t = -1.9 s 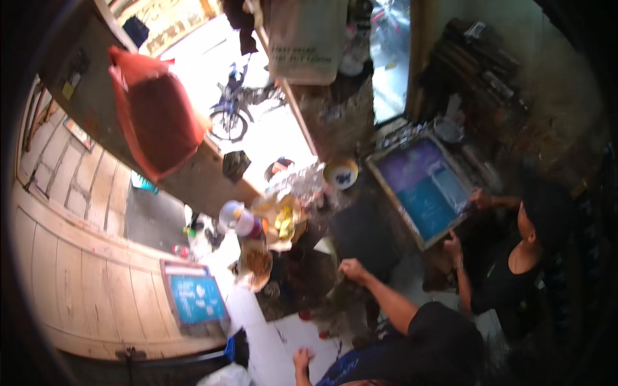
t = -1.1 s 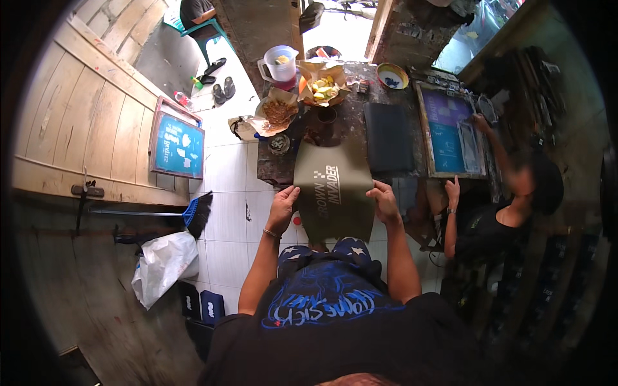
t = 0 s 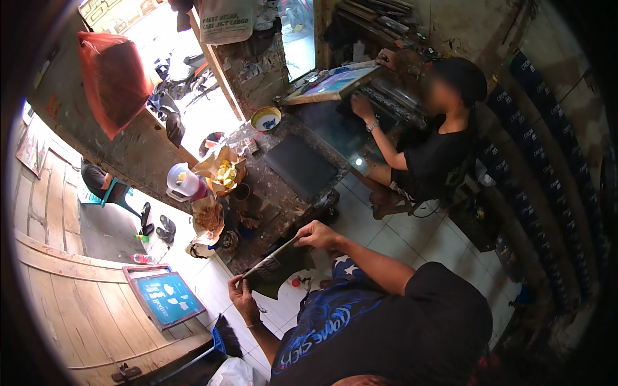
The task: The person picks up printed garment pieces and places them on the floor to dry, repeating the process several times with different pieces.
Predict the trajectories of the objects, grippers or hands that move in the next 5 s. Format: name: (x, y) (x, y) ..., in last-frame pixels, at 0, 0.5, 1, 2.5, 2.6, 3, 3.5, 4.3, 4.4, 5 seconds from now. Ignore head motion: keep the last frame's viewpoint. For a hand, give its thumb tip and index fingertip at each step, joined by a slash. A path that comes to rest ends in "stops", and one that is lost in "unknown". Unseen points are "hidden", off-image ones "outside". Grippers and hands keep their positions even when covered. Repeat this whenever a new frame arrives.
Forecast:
olive printed fabric piece: (276, 262) (259, 265) (260, 288) (422, 385) (423, 385) outside outside outside outside hidden
black printed fabric piece: hidden (323, 140) (310, 170) outside outside outside outside hidden hidden hidden
left hand: (245, 281)/(243, 277) (239, 276)/(237, 273) (246, 292)/(242, 290) outside outside outside outside unknown
right hand: (298, 244)/(295, 243) (327, 215)/(326, 218) (314, 197)/(318, 201) outside outside outside outside unknown

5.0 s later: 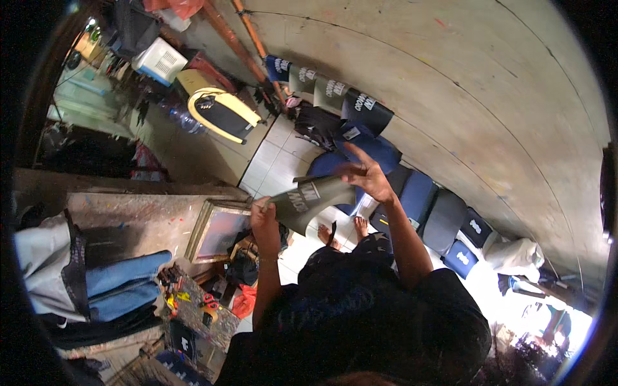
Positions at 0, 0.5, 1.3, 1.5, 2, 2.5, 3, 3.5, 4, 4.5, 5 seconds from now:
olive printed fabric piece: (309, 200) (325, 191) (393, 134) (391, 132) (392, 121) (392, 121) hidden hidden hidden hidden hidden
left hand: (272, 205)/(272, 200) (290, 187)/(290, 179) (283, 263)/(279, 262) (281, 273)/(278, 274) (299, 227)/(295, 219) (372, 225)/(368, 221) (426, 323)/(423, 321) (454, 350)/(451, 348) (464, 375)/(462, 373) outside outside
right hand: (346, 178)/(351, 146) (359, 194)/(360, 181) (418, 134)/(423, 127) (415, 141)/(426, 132) (402, 247)/(405, 245) (343, 321)/(341, 320) (369, 384)/(369, 383) (378, 377)/(378, 376) outside outside outside

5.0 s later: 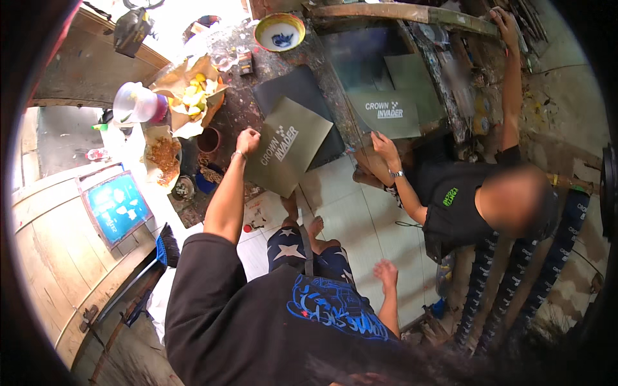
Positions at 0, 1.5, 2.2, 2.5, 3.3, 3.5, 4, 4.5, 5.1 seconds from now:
olive printed fabric piece: (288, 145) (251, 318) (249, 325) (249, 311) (262, 302) (265, 300) (263, 295) (264, 297) (261, 290)
olive printed fabric piece: (384, 114) (291, 139) (288, 231) (330, 235) (320, 213) (321, 209) (327, 207) (322, 206) (322, 196)
left hand: (259, 134)/(258, 135) (212, 329)/(211, 326) (218, 323)/(216, 321) (214, 311)/(213, 309) (216, 313)/(216, 312) (216, 313)/(215, 312) (213, 308)/(212, 308) (214, 311)/(213, 311) (210, 305)/(210, 304)
right hand: (381, 265)/(379, 262) (311, 141)/(312, 143) (311, 242)/(312, 229) (338, 240)/(339, 225) (327, 207)/(318, 196) (331, 203)/(323, 196) (337, 200)/(330, 192) (332, 198)/(325, 192) (339, 190)/(335, 187)

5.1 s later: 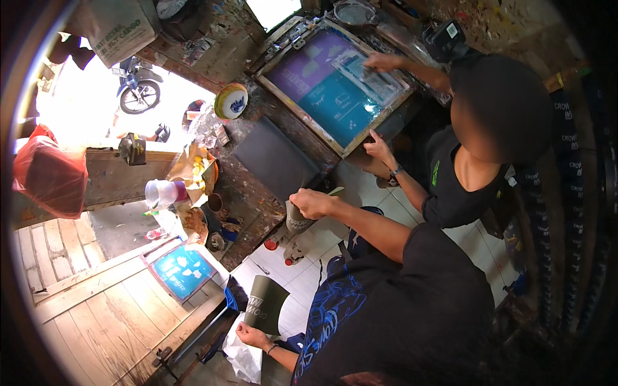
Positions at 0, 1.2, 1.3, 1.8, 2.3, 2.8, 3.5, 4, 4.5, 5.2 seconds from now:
olive printed fabric piece: (265, 304) (262, 305) (263, 305) (263, 305) (264, 303) (275, 326) (352, 382) outside outside outside
olive printed fabric piece: (298, 218) (290, 224) (287, 229) (273, 242) (271, 253) (261, 300) (278, 368) outside outside outside
left hand: (240, 323)/(241, 324) (238, 324)/(240, 324) (238, 325)/(240, 324) (238, 324)/(239, 324) (242, 325)/(241, 324) (269, 361)/(266, 360) outside outside outside outside
right hand: (305, 209)/(301, 207) (293, 214)/(292, 212) (290, 217)/(289, 215) (276, 236)/(272, 233) (275, 248)/(271, 244) (263, 286)/(259, 282) (265, 367)/(264, 365) outside outside outside

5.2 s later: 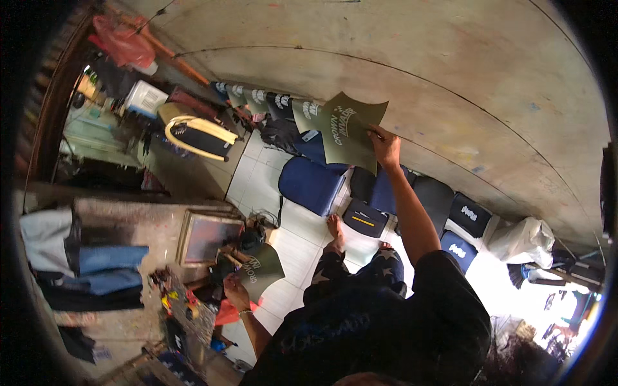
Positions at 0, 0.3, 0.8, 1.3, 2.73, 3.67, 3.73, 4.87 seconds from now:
olive printed fabric piece: (259, 270) (243, 210) (265, 187) (312, 164) (387, 149) stops
left hand: (235, 278)/(232, 275) (223, 221)/(222, 217) (241, 186)/(242, 182) (272, 162)/(274, 155) (276, 216)/(272, 219) (442, 317)/(440, 315) (445, 322)/(443, 318) outside
right hand: (372, 134)/(373, 127) (370, 136)/(376, 129) (369, 140)/(380, 133) (329, 170)/(341, 144) (371, 248)/(375, 245) (356, 364)/(356, 362) (359, 367)/(359, 364) outside

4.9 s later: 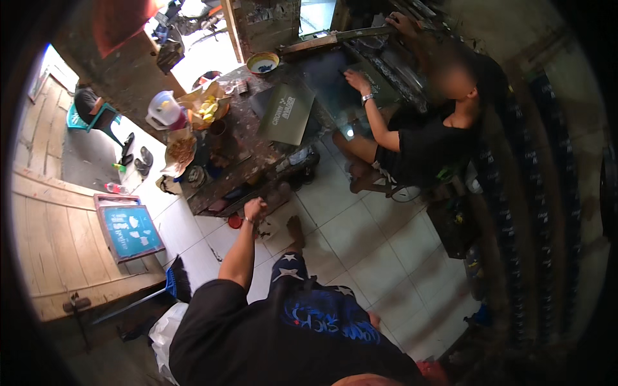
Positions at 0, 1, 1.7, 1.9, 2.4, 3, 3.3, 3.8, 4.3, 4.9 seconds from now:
olive printed fabric piece: (286, 113) (280, 182) (259, 189) (261, 197) (229, 194) (223, 229) (220, 261) outside outside outside
olive printed fabric piece: hidden (287, 121) (287, 121) (287, 121) (287, 121) (284, 119) (246, 112) (225, 279) (235, 329) outside
left hand: (267, 204)/(267, 207) (257, 195)/(259, 192) (226, 202)/(235, 197) (222, 204)/(232, 201) (212, 198)/(216, 206) (197, 253)/(202, 257) (207, 289)/(213, 292) outside outside outside
right hand: (369, 318)/(371, 318) (303, 163)/(295, 167) (272, 161)/(270, 167) (280, 169)/(280, 172) (295, 145)/(295, 147) (295, 114)/(295, 116) (266, 98)/(261, 100) (192, 259)/(182, 255) (221, 326)/(218, 325) outside

